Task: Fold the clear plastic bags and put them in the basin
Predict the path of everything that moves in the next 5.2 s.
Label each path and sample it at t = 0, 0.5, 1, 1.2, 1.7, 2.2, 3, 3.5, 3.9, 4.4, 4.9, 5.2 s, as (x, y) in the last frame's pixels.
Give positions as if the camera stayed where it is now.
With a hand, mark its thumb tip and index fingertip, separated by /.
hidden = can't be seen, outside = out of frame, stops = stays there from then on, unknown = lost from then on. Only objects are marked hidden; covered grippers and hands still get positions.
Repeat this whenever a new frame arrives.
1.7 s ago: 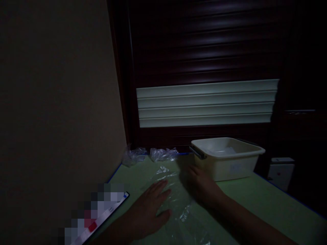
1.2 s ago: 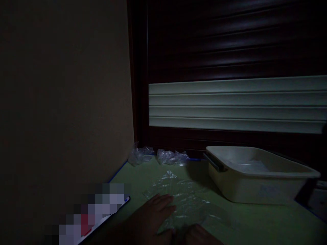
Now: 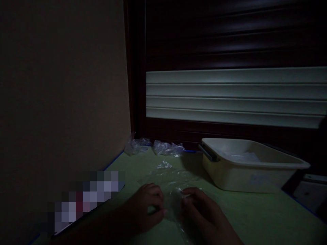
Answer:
clear plastic bag: (175, 197) (175, 193) (178, 194) (177, 195) (179, 199) (180, 204) (180, 201) stops
left hand: (162, 212)/(160, 217) (165, 212)/(165, 216) (169, 229)/(166, 228) (166, 230)/(164, 228) (166, 226)/(171, 224) (167, 229)/(173, 231) (166, 228)/(173, 231) (171, 233)/(171, 228) (171, 223)/(171, 236) (166, 220)/(169, 224) (177, 244)/outside outside/(171, 244)
right hand: (184, 199)/(180, 197) (176, 221)/(168, 220) (183, 228)/(168, 214) (194, 226)/(180, 216) (198, 225)/(179, 224) (196, 229)/(189, 238) (192, 228)/(187, 236) (186, 226)/(187, 231) outside/(178, 220) (184, 228)/(184, 222) (187, 220)/(188, 212) (194, 215)/(186, 215)

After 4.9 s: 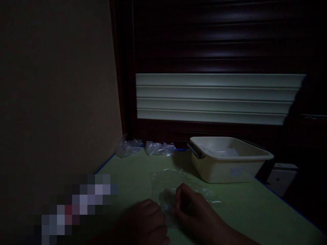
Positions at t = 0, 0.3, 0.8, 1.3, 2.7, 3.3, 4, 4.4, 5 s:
clear plastic bag: (173, 197) (172, 197) (173, 196) (171, 198) (172, 202) (173, 203) stops
left hand: (168, 237)/(161, 242) outside/(163, 238) (166, 242)/(163, 236) (163, 230)/(164, 226) outside/(169, 239) outside (161, 227)/(161, 235) (159, 235)/(161, 238) (158, 236)/(157, 237)
right hand: (177, 214)/(178, 207) (183, 209)/(177, 210) (178, 222)/(167, 212) (182, 207)/(173, 208) outside/(183, 243) outside/(186, 233) outside outside outside

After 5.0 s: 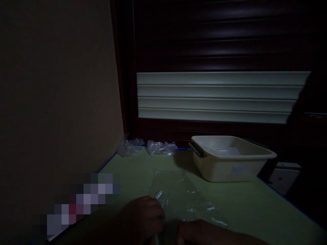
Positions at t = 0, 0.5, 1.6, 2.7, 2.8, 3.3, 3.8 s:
clear plastic bag: (177, 203) (174, 202) (173, 202) (167, 200) stops
left hand: (160, 234)/(159, 234) (169, 238)/(163, 241) (170, 238)/(164, 241) (153, 224)/(144, 222) (130, 208)/(126, 206) (95, 209)/(100, 198) (124, 205)/(125, 194)
right hand: outside outside/(174, 244) (186, 210)/(178, 196) (185, 205)/(170, 199) (183, 205)/(169, 198) (182, 207)/(170, 200) (183, 205)/(171, 195)

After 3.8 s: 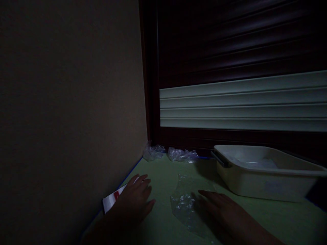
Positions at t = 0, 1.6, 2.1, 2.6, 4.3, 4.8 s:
clear plastic bag: (190, 203) (196, 202) (195, 203) (197, 204) stops
right hand: (208, 212)/(195, 200) (218, 231)/(220, 230) (213, 223)/(207, 209) (213, 228)/(207, 228) outside (223, 234)/(216, 234)

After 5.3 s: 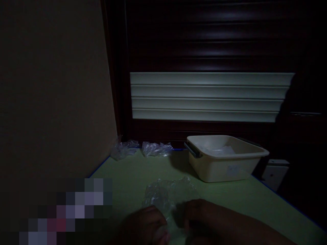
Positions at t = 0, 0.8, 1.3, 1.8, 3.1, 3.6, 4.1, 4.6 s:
clear plastic bag: (171, 206) (173, 206) (176, 206) (174, 206) (170, 208) (170, 212) (172, 219) (175, 222)
right hand: outside/(183, 234) (189, 225)/(177, 223) (206, 224)/(190, 219) unknown

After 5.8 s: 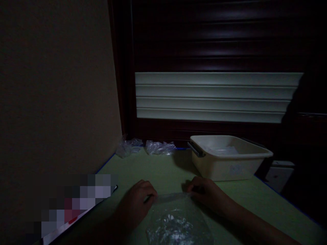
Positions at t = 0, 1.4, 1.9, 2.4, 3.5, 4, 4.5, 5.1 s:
clear plastic bag: (177, 220) (173, 221) (180, 220) (181, 216) (178, 215) (177, 223) (178, 226) (179, 229)
left hand: (153, 196)/(157, 202) (153, 209)/(156, 209) (152, 207)/(157, 207) (154, 197)/(163, 187) (155, 199)/(159, 199) (155, 200)/(160, 205) (159, 203)/(162, 210) (164, 219)/(160, 224)

